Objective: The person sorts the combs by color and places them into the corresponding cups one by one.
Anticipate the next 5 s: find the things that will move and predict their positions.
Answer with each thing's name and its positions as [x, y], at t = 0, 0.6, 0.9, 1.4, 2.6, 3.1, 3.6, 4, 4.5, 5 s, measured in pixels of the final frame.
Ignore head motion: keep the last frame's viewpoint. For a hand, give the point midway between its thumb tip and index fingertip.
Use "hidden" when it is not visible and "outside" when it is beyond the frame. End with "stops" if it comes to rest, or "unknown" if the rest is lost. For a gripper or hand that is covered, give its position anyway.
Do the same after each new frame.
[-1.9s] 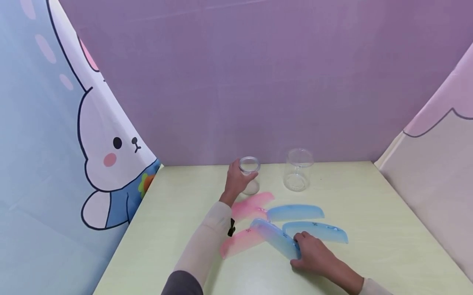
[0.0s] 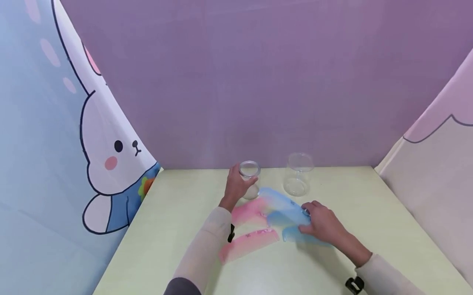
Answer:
blue comb: [285, 206] [280, 183] [276, 177] [272, 172] [262, 162] [253, 167] stops
right hand: [301, 218] [294, 194] [292, 187] [287, 178] [275, 151] [280, 166] [287, 179] [298, 193] [308, 203] [312, 211]

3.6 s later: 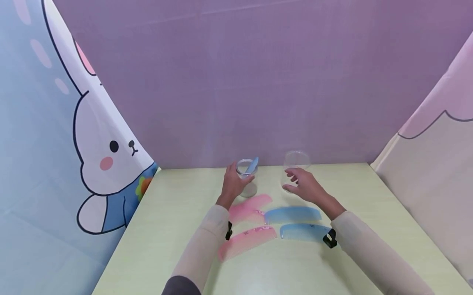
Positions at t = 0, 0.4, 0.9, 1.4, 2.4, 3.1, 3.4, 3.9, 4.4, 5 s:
blue comb: [293, 214] [293, 214] [293, 214] [293, 214] [295, 205] [294, 198] [294, 194] [294, 180] [290, 166] [282, 165]
right hand: [283, 179] [294, 194] [305, 203] [309, 211] [309, 209] [309, 202] [310, 197] [311, 186] [308, 173] [300, 169]

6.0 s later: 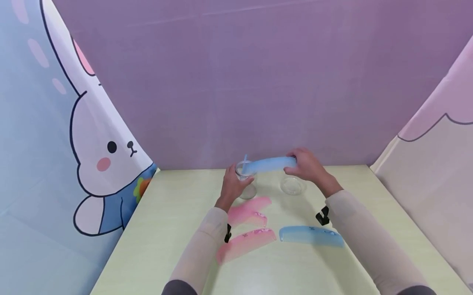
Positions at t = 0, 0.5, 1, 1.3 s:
blue comb: [270, 165] [263, 161] [255, 165] [255, 165]
right hand: [285, 162] [274, 154] [267, 155] [267, 158]

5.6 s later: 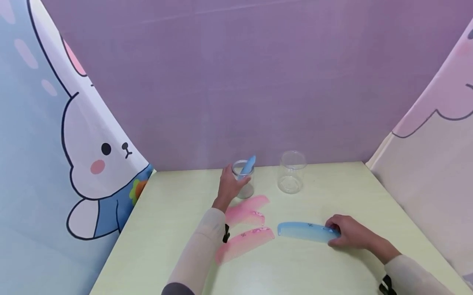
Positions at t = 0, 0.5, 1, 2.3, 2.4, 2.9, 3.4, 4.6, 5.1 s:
blue comb: [309, 232] [308, 226] [303, 206] [288, 171] [286, 171] [276, 167] [268, 163] [247, 168] [247, 168]
right hand: [326, 238] [325, 232] [321, 211] [305, 177] [303, 175] [293, 168] [283, 160] [257, 152] [270, 150]

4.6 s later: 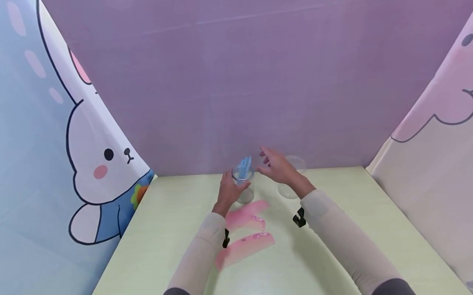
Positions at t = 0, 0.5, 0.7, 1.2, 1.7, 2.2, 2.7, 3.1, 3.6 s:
left hand: [240, 176] [240, 176] [235, 178] [227, 202] [232, 222] [230, 226] [229, 226] [229, 226] [231, 223]
right hand: [257, 157] [270, 155] [279, 152] [296, 158] [296, 163] [296, 169] stops

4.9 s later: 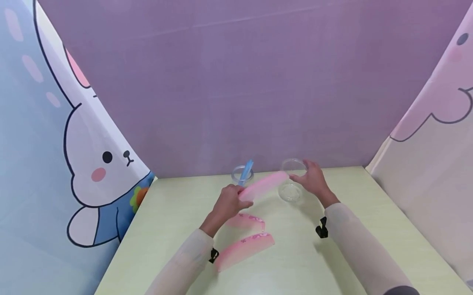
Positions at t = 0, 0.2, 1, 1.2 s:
pink comb: [263, 186] [266, 181] [273, 173] [274, 172]
left hand: [247, 201] [250, 197] [257, 184] [258, 178]

